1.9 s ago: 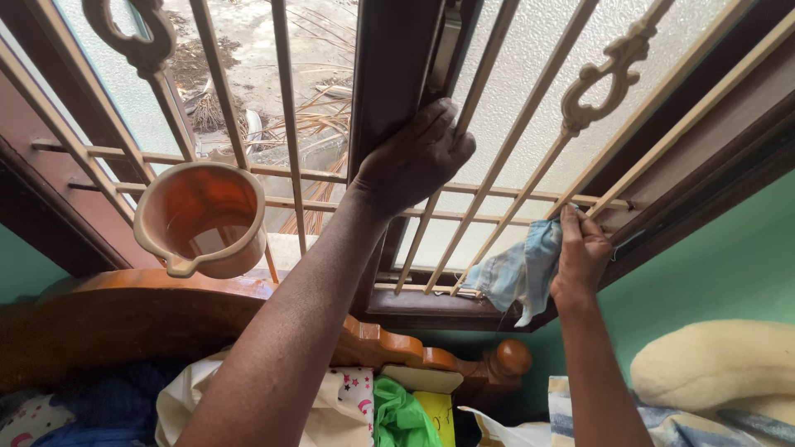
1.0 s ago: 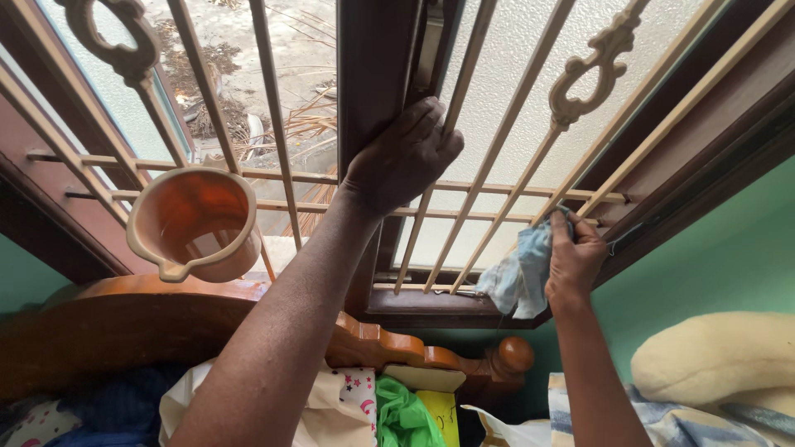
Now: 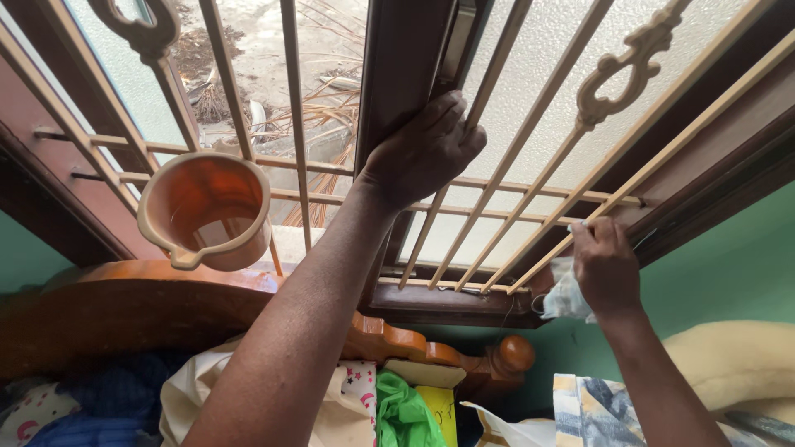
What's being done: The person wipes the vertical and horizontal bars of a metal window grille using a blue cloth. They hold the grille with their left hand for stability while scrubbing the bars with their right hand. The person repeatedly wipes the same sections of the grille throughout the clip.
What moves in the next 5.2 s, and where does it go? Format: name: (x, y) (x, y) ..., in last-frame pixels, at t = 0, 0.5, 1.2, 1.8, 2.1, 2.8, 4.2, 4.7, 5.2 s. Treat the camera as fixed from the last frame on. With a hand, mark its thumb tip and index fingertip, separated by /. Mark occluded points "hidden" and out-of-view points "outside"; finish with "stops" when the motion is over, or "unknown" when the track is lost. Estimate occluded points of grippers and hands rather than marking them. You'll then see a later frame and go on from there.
blue cloth: (565, 291) (581, 283) (564, 269) (563, 274) (561, 285) (601, 282) (595, 273) (571, 274) (552, 253)
right hand: (581, 238)/(576, 223) (592, 222)/(590, 215) (620, 214)/(621, 213) (611, 218)/(610, 211) (604, 227)/(605, 222) (626, 212)/(633, 201) (629, 208)/(630, 202) (625, 231)/(628, 227) (620, 208)/(609, 204)

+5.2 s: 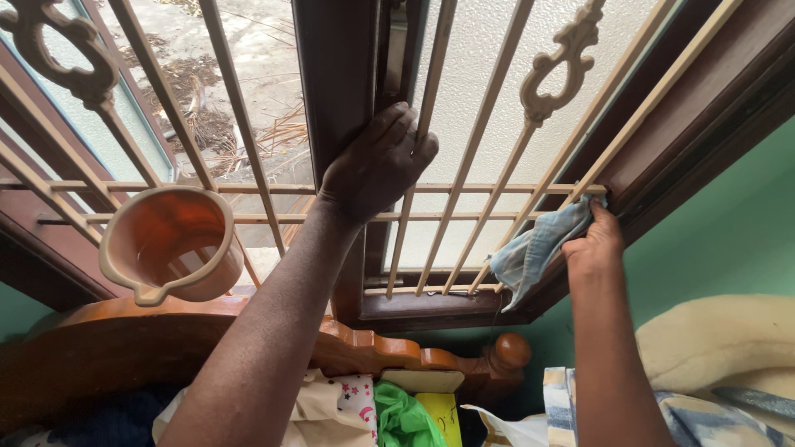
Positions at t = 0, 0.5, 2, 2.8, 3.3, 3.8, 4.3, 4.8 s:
blue cloth: (537, 246) (533, 249) (593, 249) (587, 256) (593, 261) (548, 248) (581, 242) (563, 247)
right hand: (596, 194)/(585, 191) (589, 194)/(578, 194) (611, 189)/(595, 184) (596, 186)/(581, 181) (612, 176)/(607, 169) (554, 180)/(540, 172) (573, 180)/(570, 184) (564, 182)/(564, 183)

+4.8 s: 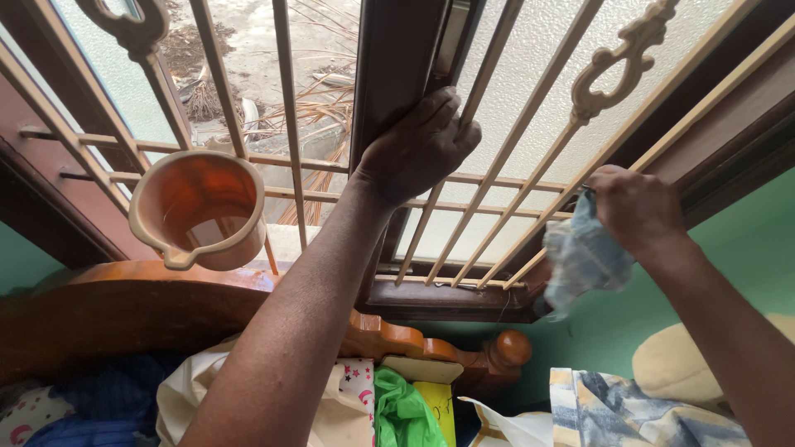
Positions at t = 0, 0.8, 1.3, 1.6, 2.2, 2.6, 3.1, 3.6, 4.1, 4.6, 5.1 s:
blue cloth: (583, 255) (581, 258) (537, 255) (531, 255) (541, 253) (516, 254) (518, 252) (521, 246) (531, 244) (544, 260) (548, 259)
right hand: (592, 189)/(591, 191) (601, 191)/(598, 193) (598, 211)/(608, 202) (580, 202)/(587, 196) (595, 208)/(600, 206) (572, 213)/(574, 209) (575, 207)/(576, 207) (573, 208)/(574, 210) (583, 210)/(589, 206) (553, 173)/(546, 167) (549, 193)/(554, 189)

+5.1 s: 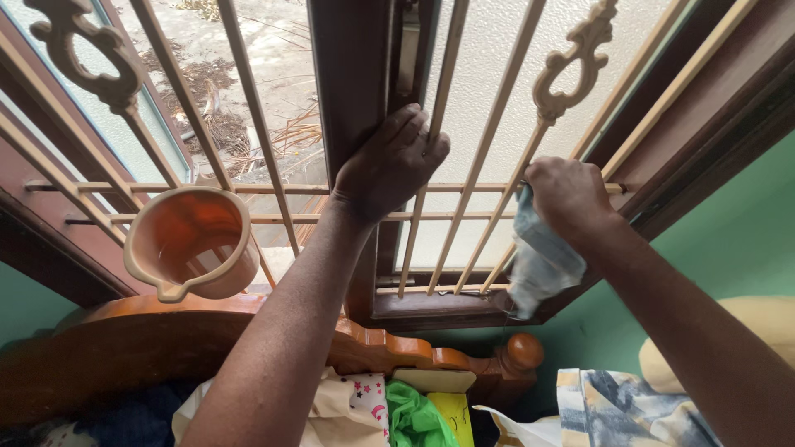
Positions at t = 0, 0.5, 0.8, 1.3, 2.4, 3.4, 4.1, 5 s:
blue cloth: (539, 257) (527, 252) (532, 243) (475, 240) (475, 253) (490, 260) (515, 267) (448, 269)
left hand: (434, 142)/(431, 135) (437, 141)/(430, 138) (438, 141)/(431, 136) (434, 139)/(429, 131) (435, 143)/(432, 136) (437, 142)/(431, 136) (436, 143)/(429, 135) (417, 109)/(457, 60)
right hand: (532, 192)/(537, 187) (542, 190)/(539, 187) (551, 205)/(549, 190) (528, 203)/(524, 202) (521, 199)/(516, 202) (493, 191)/(493, 187) (504, 190)/(507, 190) (499, 218)/(500, 215)

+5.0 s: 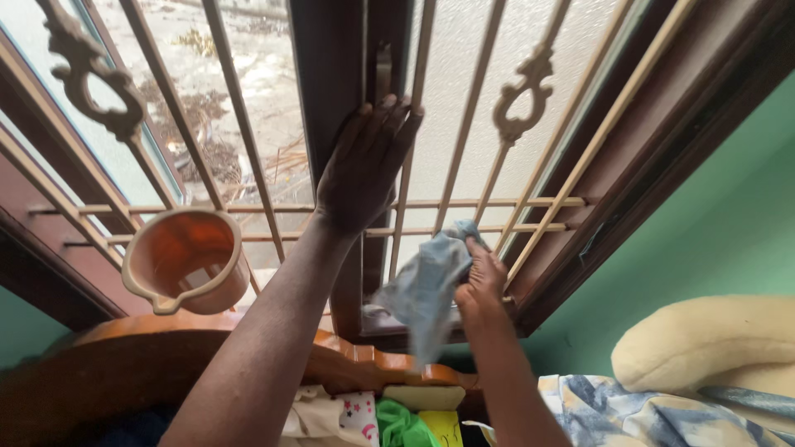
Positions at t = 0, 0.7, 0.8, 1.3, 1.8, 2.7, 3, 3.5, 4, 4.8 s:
blue cloth: (427, 286) (412, 252) (417, 256) (425, 262) (427, 258) (428, 262) (438, 255) (429, 266) (453, 263) (409, 260)
left hand: (386, 144)/(417, 103) (393, 111)/(423, 94) (394, 115)/(419, 100) (403, 150)/(416, 149) (400, 155)/(411, 155) (398, 159)/(405, 151) (391, 156)/(411, 148) (395, 152)/(400, 149) stops
right hand: (471, 236)/(472, 233) (452, 210)/(449, 208) (455, 209)/(452, 209) (457, 210)/(455, 210) (462, 214)/(459, 213) (459, 210)/(457, 211) (469, 215)/(473, 210) (402, 193)/(402, 201) (420, 199)/(414, 202) (428, 218)/(432, 206)

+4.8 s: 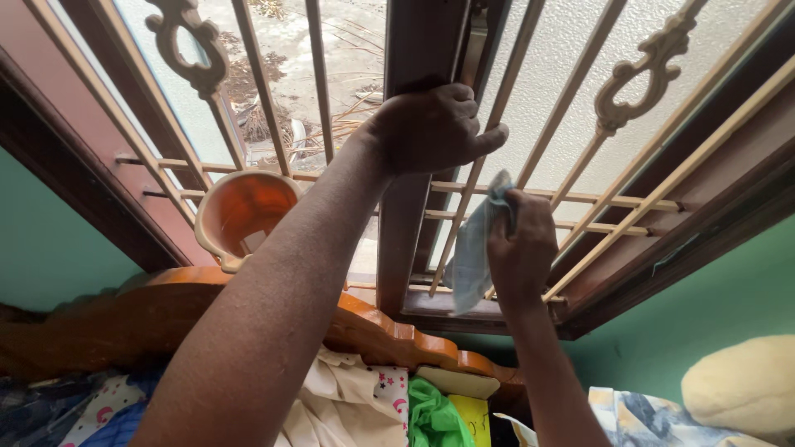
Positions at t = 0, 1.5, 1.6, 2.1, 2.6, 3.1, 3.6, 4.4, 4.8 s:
blue cloth: (473, 248) (450, 255) (447, 256) (448, 253) (447, 253) (468, 226) (445, 251) (455, 254) (441, 254)
left hand: (478, 131)/(489, 128) (474, 129)/(495, 124) (476, 129)/(497, 123) (476, 128)/(497, 123) (482, 130)/(502, 123) (486, 135)/(509, 116) stops
right hand: (502, 207)/(508, 195) (493, 208)/(492, 207) (492, 206)/(489, 205) (494, 201)/(489, 200) (490, 199)/(485, 200) (480, 191)/(484, 170) (433, 173)/(436, 175) (439, 187)/(443, 184) (462, 215)/(466, 200)

